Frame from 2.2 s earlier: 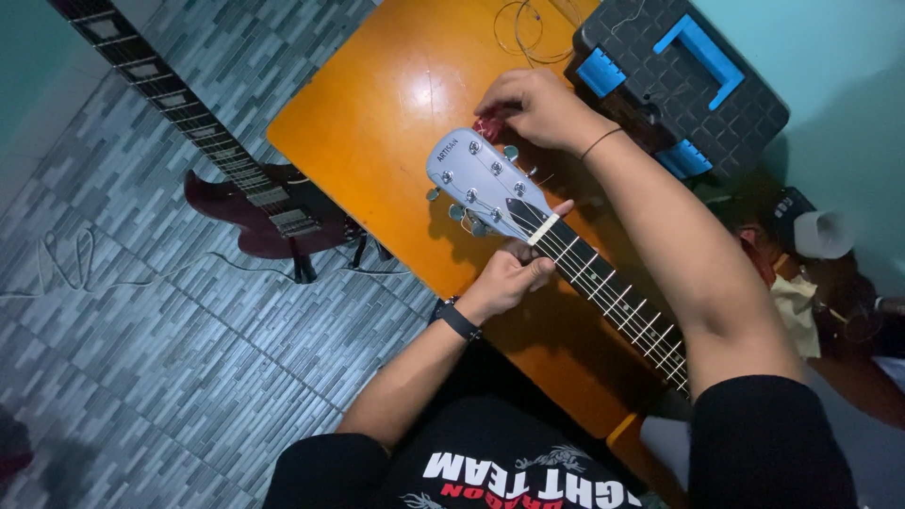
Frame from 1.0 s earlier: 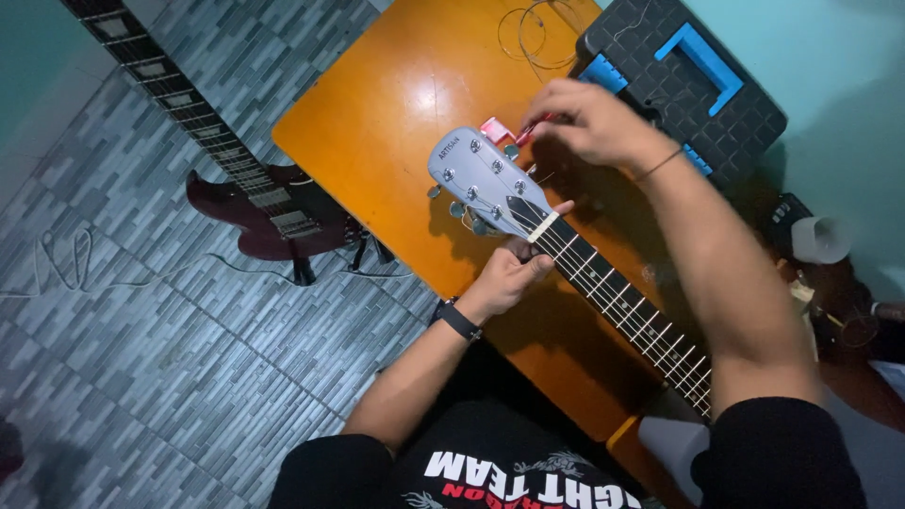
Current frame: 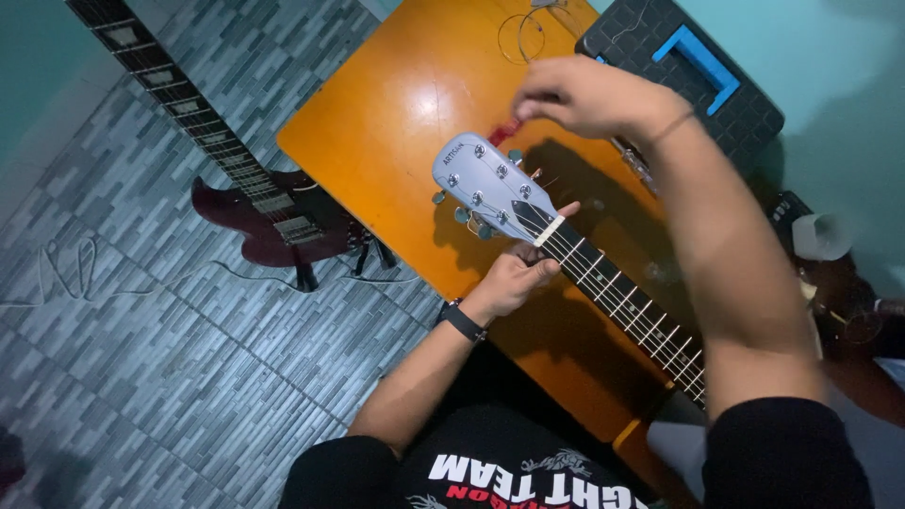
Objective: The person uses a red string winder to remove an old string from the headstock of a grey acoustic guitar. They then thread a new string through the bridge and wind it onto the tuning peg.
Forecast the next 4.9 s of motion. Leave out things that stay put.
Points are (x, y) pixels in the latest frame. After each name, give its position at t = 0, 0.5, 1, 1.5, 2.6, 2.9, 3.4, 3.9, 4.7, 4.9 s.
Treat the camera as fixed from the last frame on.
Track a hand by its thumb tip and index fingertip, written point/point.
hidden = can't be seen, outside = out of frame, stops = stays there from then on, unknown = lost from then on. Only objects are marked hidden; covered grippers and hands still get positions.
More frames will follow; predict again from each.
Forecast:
red string winder: (508, 130) (500, 126) (490, 124) (487, 125) (510, 136) (495, 132) (494, 132) (560, 130) (501, 126) (493, 130)
grey acoustic guitar: (617, 294) (616, 295) (613, 293) (613, 290) (615, 294) (614, 294) (613, 297) (616, 298) (600, 281) (595, 283)
left hand: (556, 266)/(570, 214) (558, 267)/(571, 212) (556, 267)/(570, 211) (556, 264)/(566, 211) (558, 264)/(570, 210) (555, 264)/(567, 210) (556, 264)/(567, 210) (555, 264)/(568, 211) (528, 243)/(557, 219) (522, 247)/(515, 283)
right hand: (522, 113)/(516, 115) (509, 101)/(506, 103) (484, 90)/(484, 106) (489, 106)/(479, 108) (530, 119)/(524, 123) (492, 122)/(490, 135) (491, 120)/(484, 115) (562, 125)/(552, 115) (499, 111)/(501, 104) (492, 114)/(493, 109)

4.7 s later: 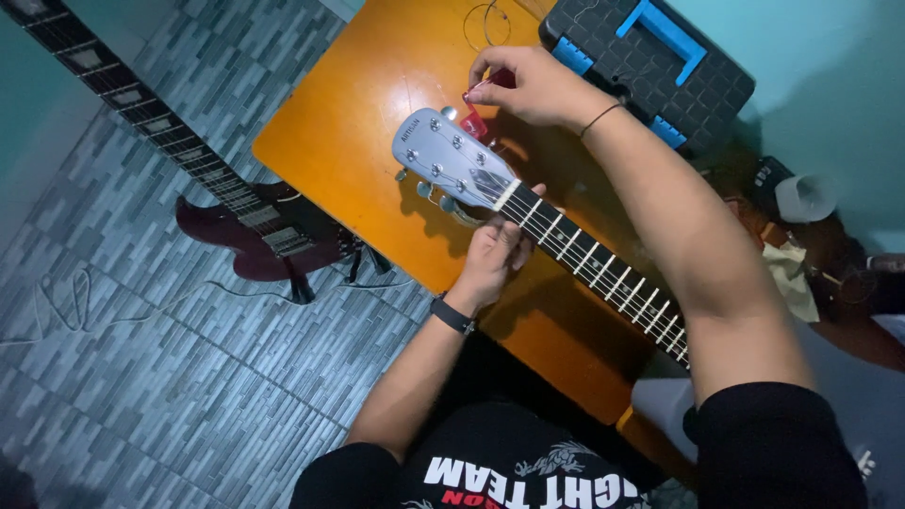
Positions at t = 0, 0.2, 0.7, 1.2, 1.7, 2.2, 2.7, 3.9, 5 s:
red string winder: (474, 113) (466, 118) (448, 103) (442, 103) (452, 120) (445, 105) (454, 110) (443, 115) (458, 101)
grey acoustic guitar: (587, 259) (582, 261) (564, 250) (556, 242) (560, 243) (561, 241) stops
left hand: (511, 226)/(539, 201) (506, 232)/(503, 269) (494, 216)/(476, 219) (495, 220)/(473, 215) (521, 227)/(530, 200) (519, 221)/(530, 201) (519, 217)/(530, 199) (520, 218)/(527, 200) (515, 219)/(522, 200)
right hand: (470, 97)/(472, 91) (464, 102)/(464, 97) (453, 94)/(445, 88) (447, 95)/(438, 90) (475, 114)/(464, 115) (460, 90)/(448, 85) (469, 101)/(459, 98) (445, 89)/(442, 92) (457, 90)/(449, 87)

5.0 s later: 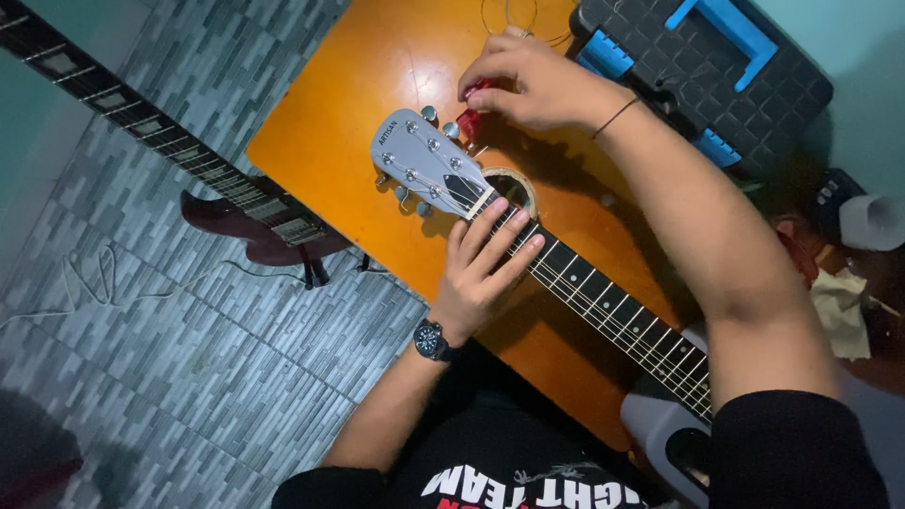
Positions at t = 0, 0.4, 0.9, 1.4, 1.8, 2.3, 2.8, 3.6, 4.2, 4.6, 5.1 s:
red string winder: (471, 112) (472, 107) (472, 111) (464, 121) (453, 114) (473, 134) (463, 95) (472, 106) (450, 114) (471, 135) (461, 130)
right hand: (470, 100)/(462, 93) (469, 81)/(468, 80) (462, 80)/(472, 94) (482, 107)/(470, 108) (451, 82)/(443, 84) (489, 120)/(465, 121) (478, 80)/(466, 80) (475, 82)/(467, 78) (453, 90)/(441, 89) (498, 122)/(480, 125) (481, 120)/(465, 120)

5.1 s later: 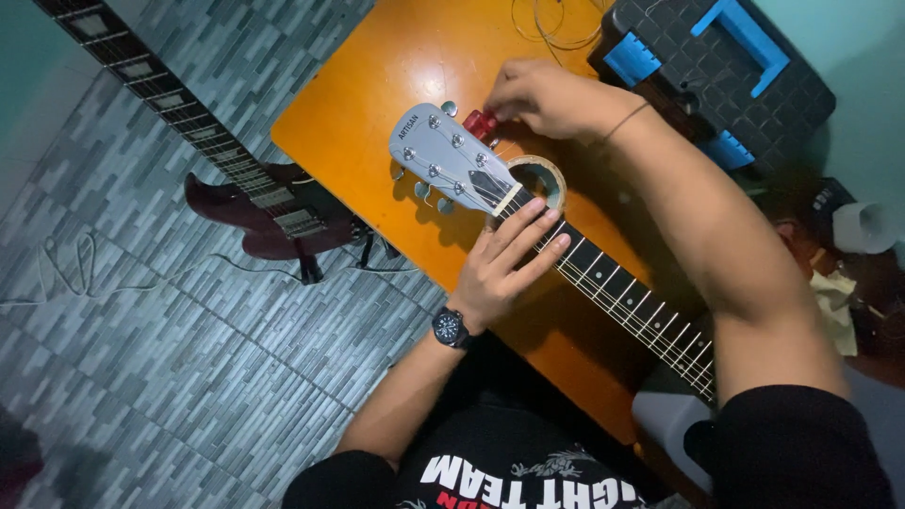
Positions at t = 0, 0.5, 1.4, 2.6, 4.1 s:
red string winder: (484, 123) (488, 119) (516, 100) (499, 127) (499, 129)
right hand: (505, 114)/(488, 114) (514, 105)/(491, 108) (524, 96)/(513, 89) (504, 99)/(496, 100) (495, 99)/(493, 104)

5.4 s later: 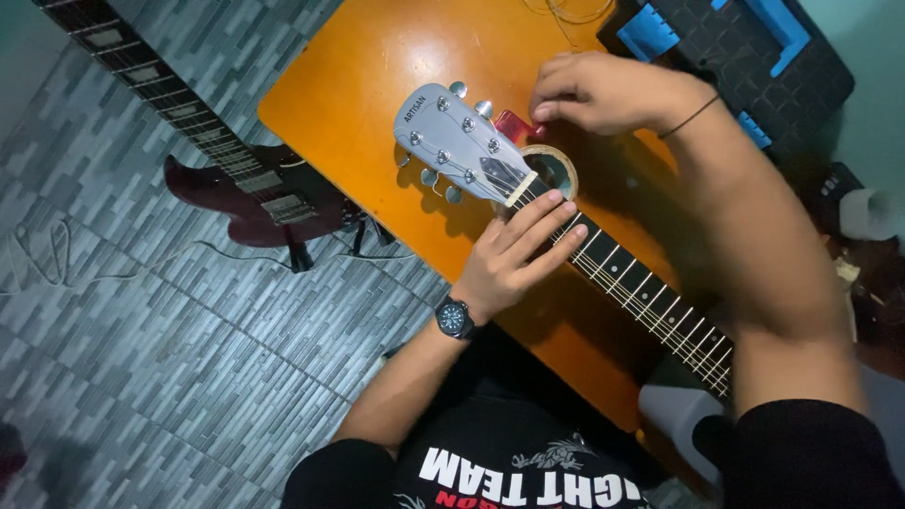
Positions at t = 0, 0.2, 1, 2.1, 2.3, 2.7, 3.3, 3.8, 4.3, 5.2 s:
red string winder: (520, 129) (507, 107) (521, 128) (614, 115) (662, 119) (642, 161) (633, 186) stops
grey acoustic guitar: (611, 263) (614, 263) (612, 267) (632, 297) (636, 308) (666, 352) (672, 385) stops
thin metal guitar string: hidden hidden hidden hidden hidden hidden (674, 354) (621, 301) (641, 302) (641, 310)
left hand: (565, 238)/(581, 229) (563, 237)/(579, 228) (563, 237)/(581, 229) (560, 236)/(585, 230) (566, 239)/(583, 230) (571, 248)/(587, 237) (452, 209)/(430, 189) (446, 176)/(444, 170) (448, 160)/(443, 155) (450, 167)/(442, 163)
right hand: (540, 118)/(538, 121) (511, 72)/(508, 85) (542, 118)/(541, 118) (644, 111)/(623, 101) (682, 129)/(672, 112) (655, 176)/(660, 161) (542, 250)/(554, 246) (488, 186)/(495, 185) (483, 156)/(497, 143) (478, 156)/(497, 149)

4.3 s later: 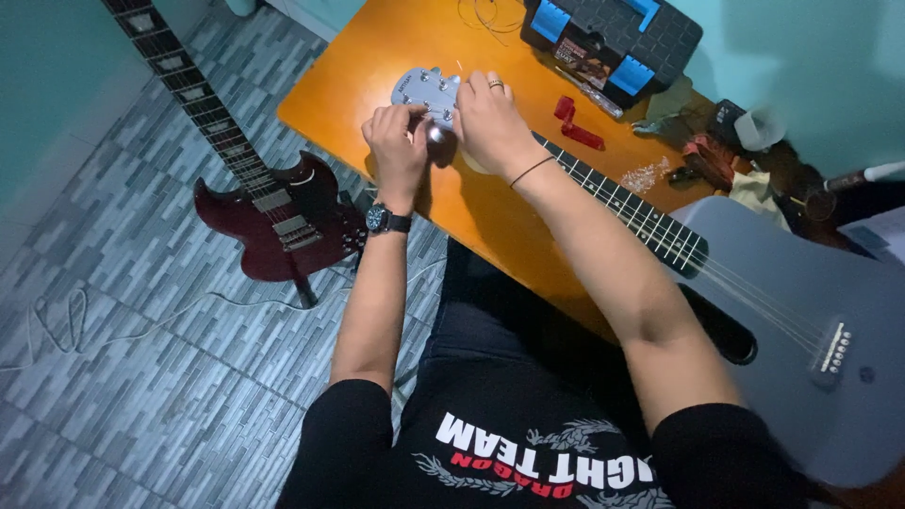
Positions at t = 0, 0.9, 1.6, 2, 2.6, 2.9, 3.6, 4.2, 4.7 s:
thin metal guitar string: (598, 198) (598, 201) (599, 205) (603, 208) (548, 263) (556, 295) stops
thin metal guitar string: hidden hidden hidden hidden hidden hidden (618, 208) (558, 239) (561, 235)
left hand: (430, 118)/(425, 113) (431, 114)/(425, 116) (433, 113)/(431, 114) (433, 116)/(433, 117) (443, 121)/(440, 122) (443, 119)/(440, 114) (451, 117)/(447, 113) stops
right hand: (455, 111)/(464, 101) (451, 112)/(465, 104) (468, 99)/(479, 97) (477, 109)/(471, 92) (473, 99)/(477, 100) (469, 104)/(476, 102) (462, 108)/(477, 108) (462, 117)/(475, 117) (472, 115)/(485, 119)

